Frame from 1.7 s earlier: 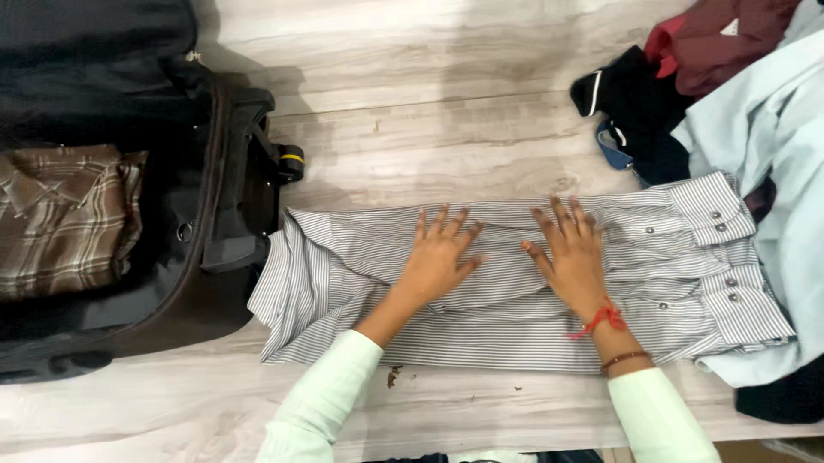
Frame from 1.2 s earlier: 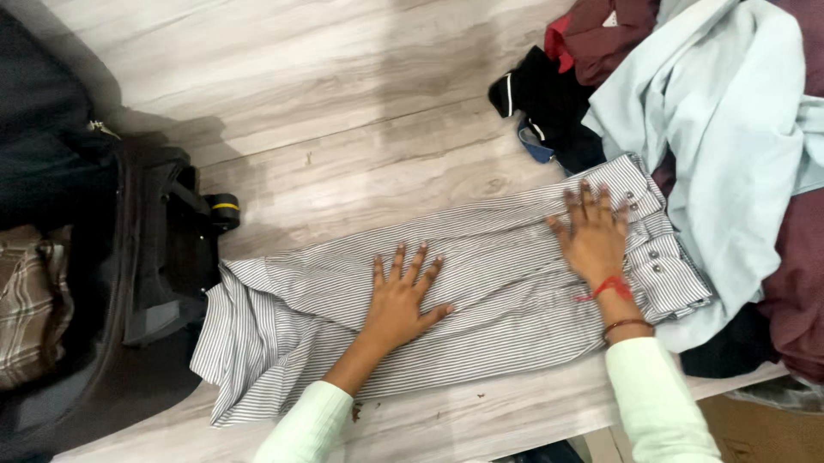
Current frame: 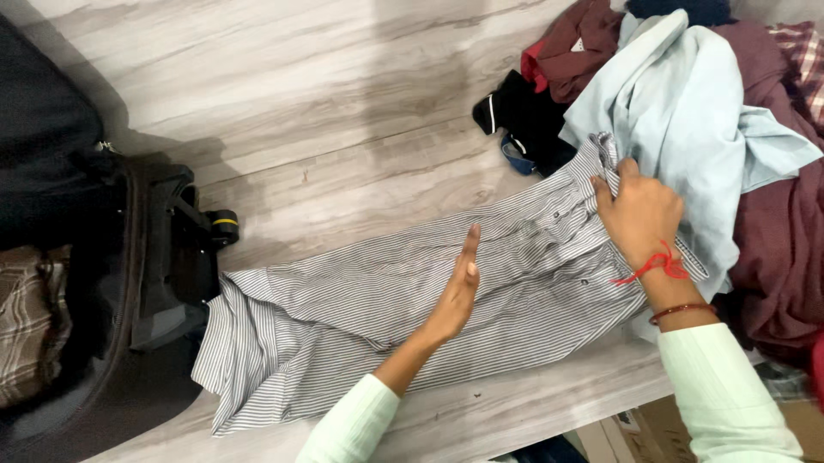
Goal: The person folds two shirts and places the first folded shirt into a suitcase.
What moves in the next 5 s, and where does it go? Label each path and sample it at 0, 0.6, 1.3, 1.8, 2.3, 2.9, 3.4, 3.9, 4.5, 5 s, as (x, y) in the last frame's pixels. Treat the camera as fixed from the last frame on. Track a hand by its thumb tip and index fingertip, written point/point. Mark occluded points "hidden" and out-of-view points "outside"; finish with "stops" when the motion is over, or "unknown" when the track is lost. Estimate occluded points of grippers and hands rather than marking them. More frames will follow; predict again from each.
grey and white striped shirt: (444, 298) (358, 318) (364, 320) (356, 316) (356, 322) (357, 319) (351, 322) (352, 319) (355, 321) (366, 321)
left hand: (487, 272)/(481, 231) (340, 299)/(380, 272) (346, 307)/(388, 280) (331, 284)/(317, 269) (427, 264)/(415, 233) (423, 293)/(394, 260) (436, 407)/(441, 376) (393, 394)/(411, 375) (446, 309)/(422, 267) (434, 300)/(420, 268)
right hand: (595, 179)/(623, 177) (299, 324)/(302, 294) (408, 260)/(406, 228) (386, 292)/(380, 250) (424, 256)/(417, 239) (423, 306)/(421, 271) (456, 301)/(455, 265) (457, 296)/(457, 262) (456, 298)/(458, 265) (483, 288)/(480, 275)

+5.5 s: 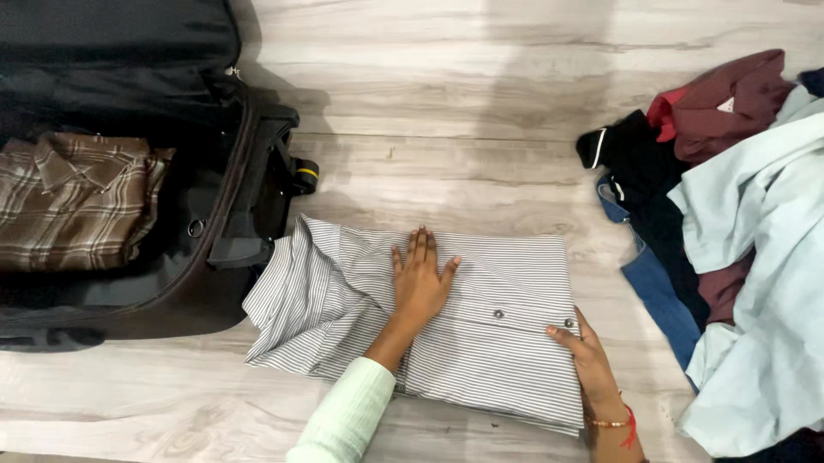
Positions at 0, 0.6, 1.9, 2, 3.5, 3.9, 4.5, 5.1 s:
grey and white striped shirt: (418, 319) (445, 325) (430, 351) (430, 351) (511, 310) (495, 315) (482, 315) (478, 325)
left hand: (458, 258)/(428, 234) (489, 346)/(456, 302) (469, 454)/(478, 440) outside/(477, 457) (595, 292)/(586, 278) (472, 287)/(478, 269) (416, 279)/(396, 239) (423, 328)/(404, 251)
right hand: (550, 328)/(546, 302) (593, 321)/(571, 313) (486, 320)/(506, 288) (483, 323)/(508, 285) (422, 370)/(414, 334) (473, 333)/(475, 302) (480, 341)/(486, 314) (460, 410)/(468, 382)

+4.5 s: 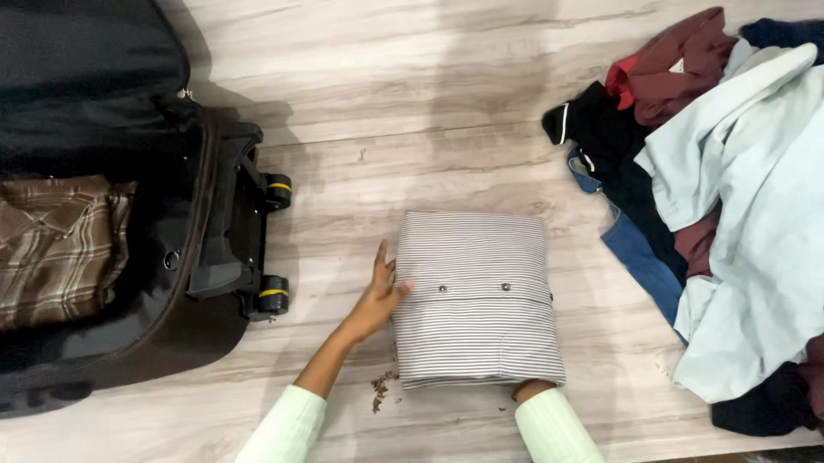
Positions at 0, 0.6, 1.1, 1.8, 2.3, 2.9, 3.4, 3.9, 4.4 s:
grey and white striped shirt: (476, 298) (474, 309) (466, 312) (478, 312) (463, 309) (463, 309) (476, 308) (478, 307) (501, 193)
left hand: (407, 273)/(381, 236) (420, 319)/(391, 247) (377, 318)/(411, 249) (471, 307)/(458, 264) (541, 341)/(531, 325) (526, 294)/(519, 285) (447, 305)/(423, 268) (435, 307)/(408, 272) (360, 286)/(364, 269)
right hand: (477, 325)/(480, 297) (467, 394)/(471, 366) (495, 313)/(505, 276) (529, 272)/(522, 259) (529, 232)/(523, 229) (460, 273)/(457, 257) (525, 284)/(559, 252) (519, 305)/(526, 270) (500, 256)/(466, 229)

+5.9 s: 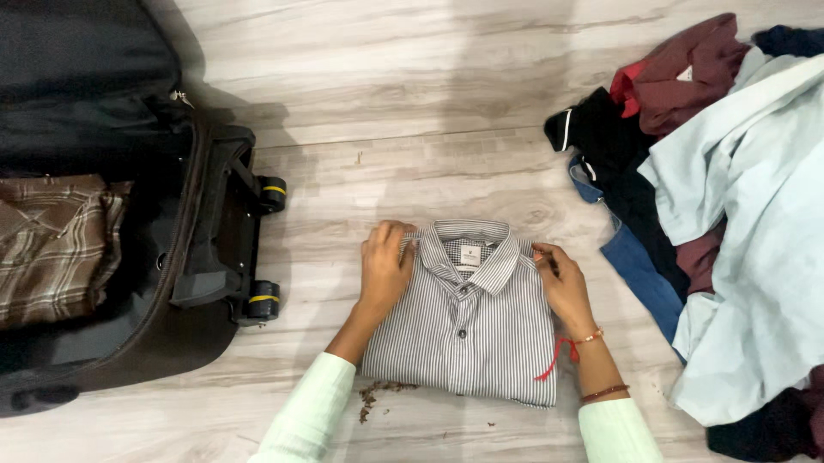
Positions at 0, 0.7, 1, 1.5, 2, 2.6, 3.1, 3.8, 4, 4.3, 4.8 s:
grey and white striped shirt: (463, 315) (466, 317) (462, 314) (458, 312) (464, 317) (467, 317) (468, 311) (466, 316) (464, 313) (452, 315) (354, 360)
left hand: (413, 245)/(411, 230) (449, 299)/(428, 282) (375, 247)/(364, 240) (395, 255)/(380, 236) (457, 287)/(434, 232) (445, 231)/(452, 221) (449, 215)/(437, 177) (390, 303)/(372, 270) (379, 297)/(375, 294) (379, 301)/(382, 294) (279, 377)/(263, 331)
right hand: (539, 258)/(536, 249) (530, 259)/(552, 236) (532, 258)/(549, 255) (529, 258)/(533, 242) (476, 289)/(511, 232) (502, 241)/(508, 217) (501, 220)/(506, 194) (555, 327)/(592, 293) (538, 336)/(573, 305) (518, 320)/(522, 316) (445, 314)/(431, 269)

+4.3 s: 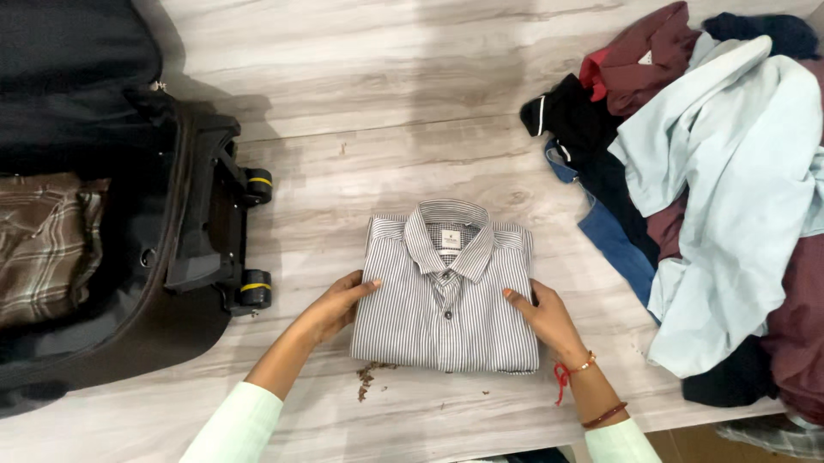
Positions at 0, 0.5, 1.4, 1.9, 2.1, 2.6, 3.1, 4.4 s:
grey and white striped shirt: (447, 293) (363, 324) outside outside outside outside outside outside
left hand: (376, 283)/(376, 279) (291, 346)/(270, 307) outside outside outside outside (12, 282)/outside (348, 344)/(368, 277)
right hand: (509, 294)/(511, 291) (444, 282)/(430, 240) outside outside (24, 223)/outside (60, 248)/(40, 235) (72, 280)/(7, 280) (448, 265)/(441, 244)

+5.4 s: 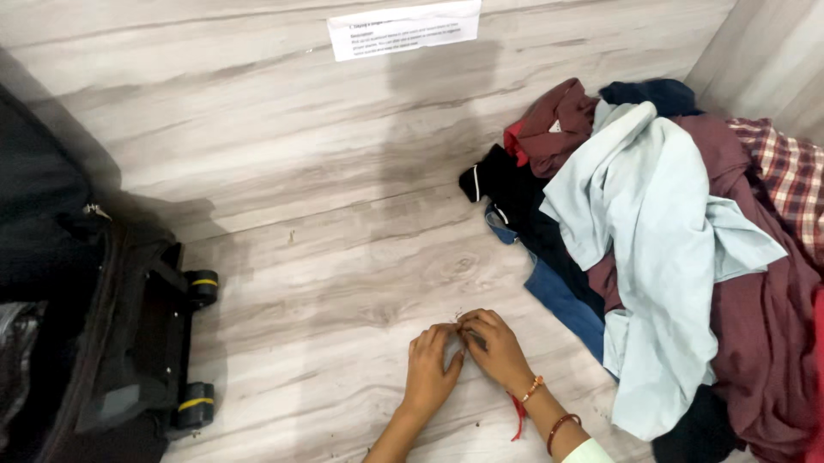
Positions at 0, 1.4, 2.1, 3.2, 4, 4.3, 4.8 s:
light blue shirt: (654, 244) (654, 244) (494, 339) (287, 317) (449, 367) (441, 375) (403, 444)
left hand: (461, 355)/(456, 327) (455, 359)/(453, 329) (425, 337)/(408, 294) (204, 305)/(206, 287) (376, 335)/(371, 351) (425, 357)/(415, 340) (398, 412)/(392, 418)
right hand: (467, 336)/(463, 328) (594, 310)/(604, 291) (387, 449)/(390, 432) (397, 380)/(404, 333) (437, 337)/(434, 315) (461, 331)/(457, 308) (452, 431)/(437, 413)

